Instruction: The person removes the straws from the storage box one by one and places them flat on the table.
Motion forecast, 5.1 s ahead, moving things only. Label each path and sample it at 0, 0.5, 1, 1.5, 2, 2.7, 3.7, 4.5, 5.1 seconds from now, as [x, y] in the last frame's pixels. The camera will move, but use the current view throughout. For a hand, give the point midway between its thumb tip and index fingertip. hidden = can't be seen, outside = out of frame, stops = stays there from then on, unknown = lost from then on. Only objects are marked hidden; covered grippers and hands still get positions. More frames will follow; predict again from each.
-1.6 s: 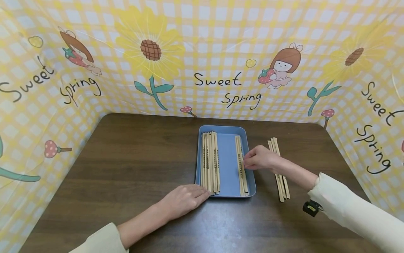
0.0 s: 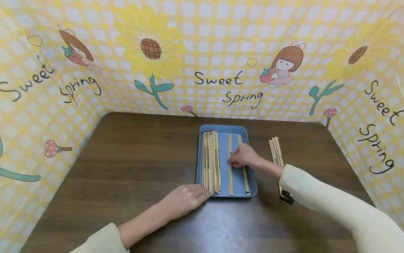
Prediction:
paper-wrapped straw: [230, 165] [228, 163] [233, 160] [246, 160] [267, 163] [288, 168] [287, 170] [288, 175] [288, 175]
right hand: [223, 162] [221, 161] [225, 156] [238, 157] [258, 159] [279, 165] [279, 167] [249, 153] [237, 156]

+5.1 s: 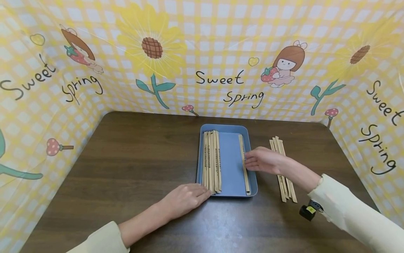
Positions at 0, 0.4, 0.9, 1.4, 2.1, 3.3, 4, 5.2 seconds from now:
paper-wrapped straw: [244, 164] [243, 163] [235, 161] [233, 161] [231, 162] [265, 161] [289, 168] [289, 169]
right hand: [238, 156] [236, 154] [229, 155] [228, 158] [225, 160] [255, 157] [280, 164] [281, 165]

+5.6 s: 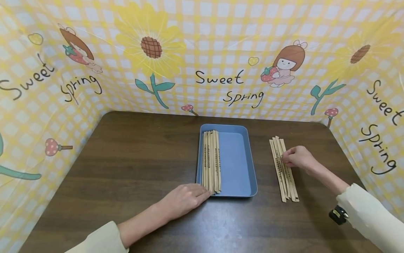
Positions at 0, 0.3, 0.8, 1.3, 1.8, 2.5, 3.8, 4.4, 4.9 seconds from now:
paper-wrapped straw: hidden hidden [217, 162] [217, 162] [217, 162] [217, 161] [233, 156] [259, 156] [280, 163]
right hand: [274, 158] [259, 155] [238, 153] [224, 156] [216, 158] [211, 160] [227, 155] [252, 155] [272, 162]

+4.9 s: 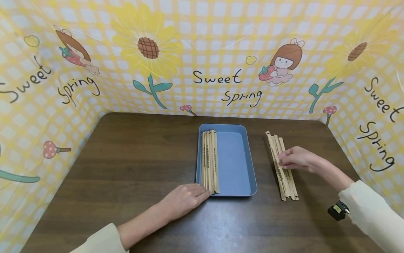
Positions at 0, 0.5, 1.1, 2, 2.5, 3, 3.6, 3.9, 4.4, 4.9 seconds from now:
paper-wrapped straw: [278, 162] [293, 166] [291, 167] [291, 168] [288, 162] stops
right hand: [271, 161] [284, 164] [283, 166] [286, 164] [268, 154] [247, 151] [227, 152] [220, 153] [214, 158] [209, 160]

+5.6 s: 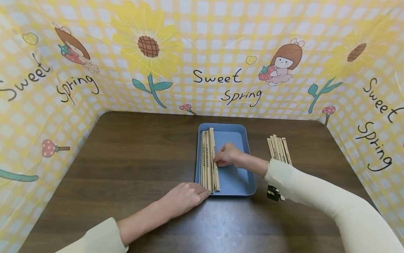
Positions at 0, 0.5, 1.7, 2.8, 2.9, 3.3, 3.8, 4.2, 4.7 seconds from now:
paper-wrapped straw: [215, 159] [222, 157] [263, 159] [294, 165] [293, 165] [291, 168] [291, 168] [292, 171] [292, 171]
right hand: [208, 160] [215, 157] [254, 158] [286, 165] [285, 165] [282, 167] [282, 168] [280, 164] [259, 160]

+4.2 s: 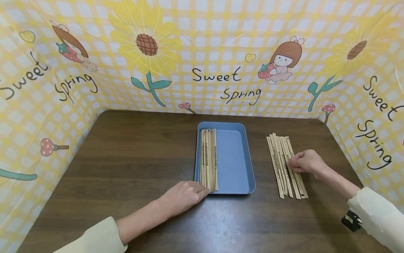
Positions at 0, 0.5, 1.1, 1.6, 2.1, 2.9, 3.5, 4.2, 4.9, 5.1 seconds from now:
right hand: [280, 163] [258, 159] [231, 158] [216, 158] [211, 157] [207, 158] [206, 157] [204, 157] [206, 159] [208, 159]

